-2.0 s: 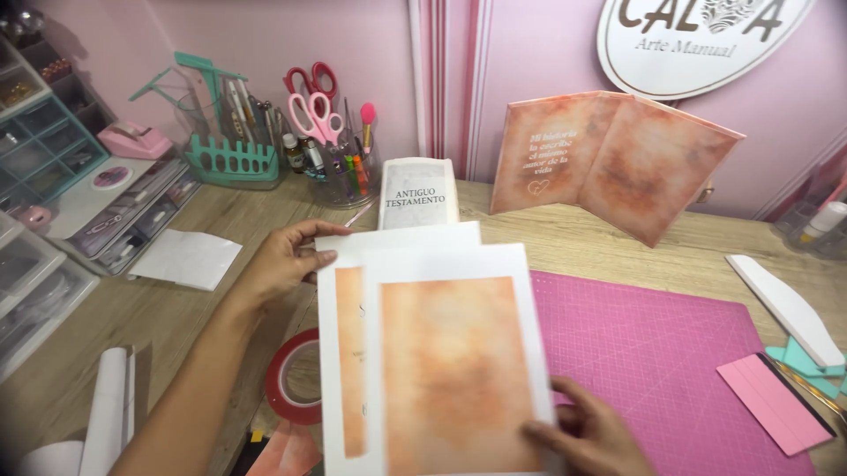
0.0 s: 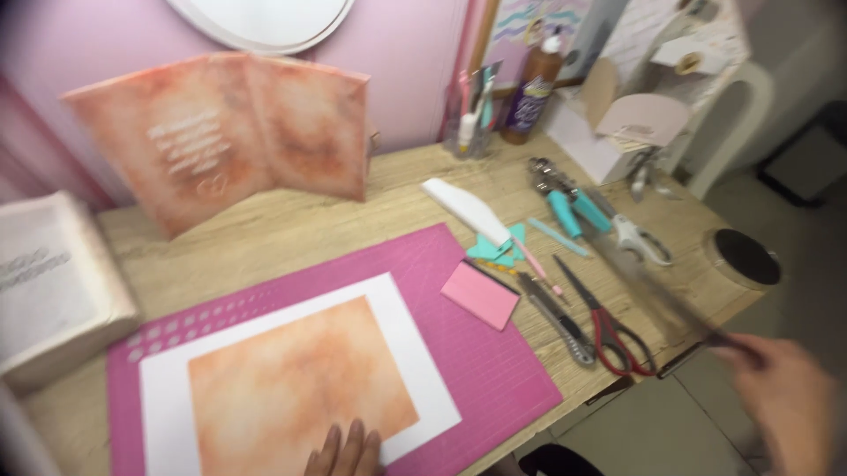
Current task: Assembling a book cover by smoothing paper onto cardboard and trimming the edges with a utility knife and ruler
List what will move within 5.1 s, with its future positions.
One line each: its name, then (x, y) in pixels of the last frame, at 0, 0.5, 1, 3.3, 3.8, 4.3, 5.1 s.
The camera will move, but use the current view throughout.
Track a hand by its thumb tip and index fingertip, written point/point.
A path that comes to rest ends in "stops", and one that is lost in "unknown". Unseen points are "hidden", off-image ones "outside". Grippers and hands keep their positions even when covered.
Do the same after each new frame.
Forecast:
steel ruler: (668, 301) (525, 337) (381, 373) (390, 364) (387, 365) (388, 368) (389, 388)
metal utility knife: (556, 319) (556, 319) (556, 319) hidden hidden (497, 411) (369, 311)
left hand: (382, 468)/(378, 435) (377, 436)/(391, 420) (369, 439)/(348, 379) (385, 363)/(355, 304) (395, 383)/(355, 299) (402, 398)/(359, 299) (398, 413)/(352, 302)

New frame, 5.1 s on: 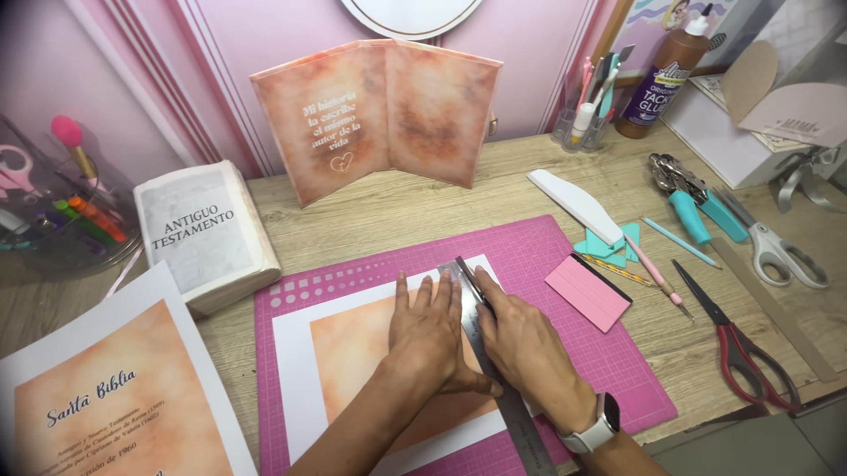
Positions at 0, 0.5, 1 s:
metal utility knife: (479, 294) (549, 442) (658, 414)
left hand: (501, 396)/(460, 282) (500, 397)/(456, 282) (506, 306)/(483, 254)
right hand: (481, 310)/(477, 266) (554, 464)/(544, 407) (616, 451)/(641, 416)

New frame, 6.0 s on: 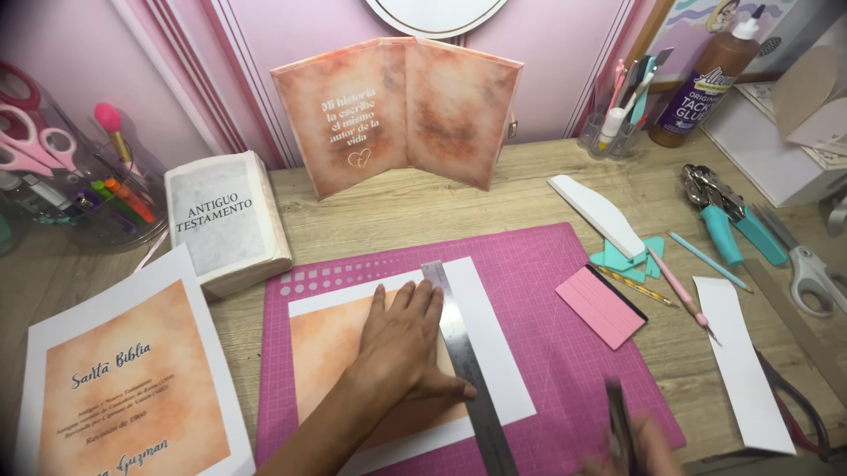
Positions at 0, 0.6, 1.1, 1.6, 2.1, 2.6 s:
steel ruler: (466, 370) (467, 395) (463, 396) (475, 399) (474, 387) (462, 357)
metal utility knife: (622, 434) (454, 304) (452, 302) (505, 368) (561, 439) (628, 456)
white paper strip: hidden hidden hidden hidden (505, 331) (609, 422)
left hand: (478, 399)/(437, 288) (436, 368)/(436, 292) (428, 353)/(436, 289) (472, 405)/(439, 289) (503, 408)/(484, 304) (594, 475)/(606, 439)
right hand: (585, 459)/(605, 445) (454, 319)/(458, 277) (453, 317)/(450, 276) unknown

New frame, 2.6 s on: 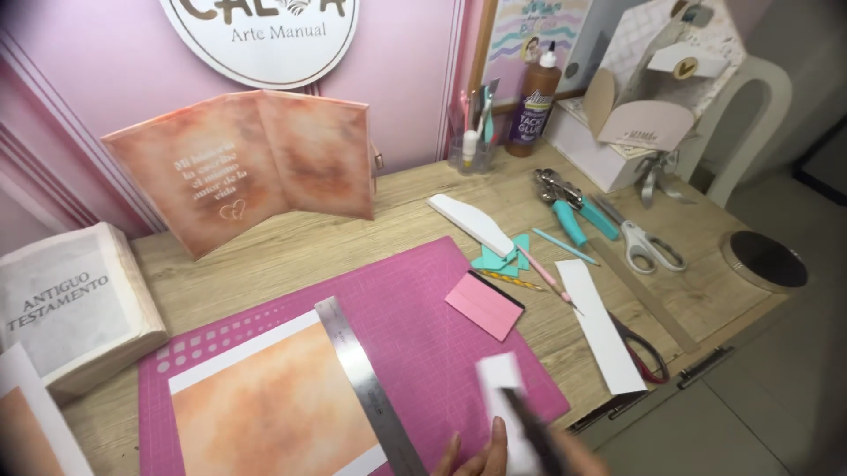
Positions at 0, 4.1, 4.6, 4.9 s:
steel ruler: (367, 386) (397, 387) stops
white paper strip: (508, 410) (601, 316) stops
left hand: (500, 464)/(504, 427) (387, 378)/(354, 315) (397, 396)/(354, 315) (397, 395)/(355, 314)

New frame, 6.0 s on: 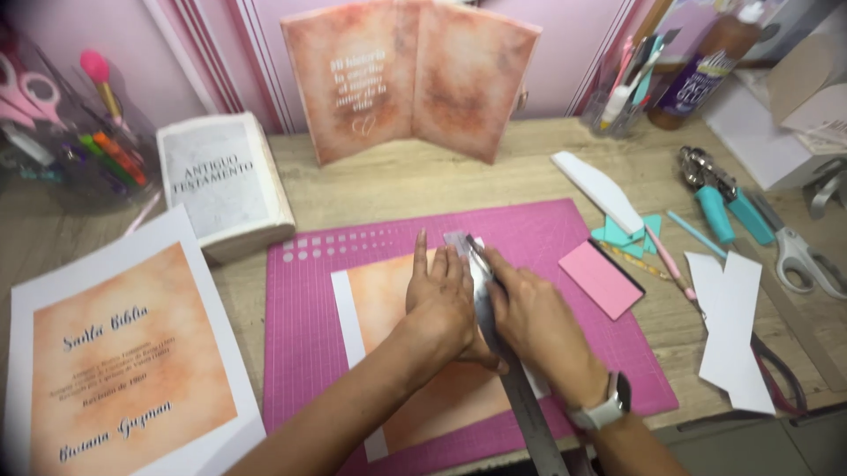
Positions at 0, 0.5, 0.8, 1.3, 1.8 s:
metal utility knife: (491, 274) (560, 384) (601, 450) (598, 410) (593, 348)
left hand: (475, 315)/(475, 259) (510, 375)/(468, 264) (513, 375)/(480, 265) (511, 355)/(524, 335) (509, 356)/(526, 336)

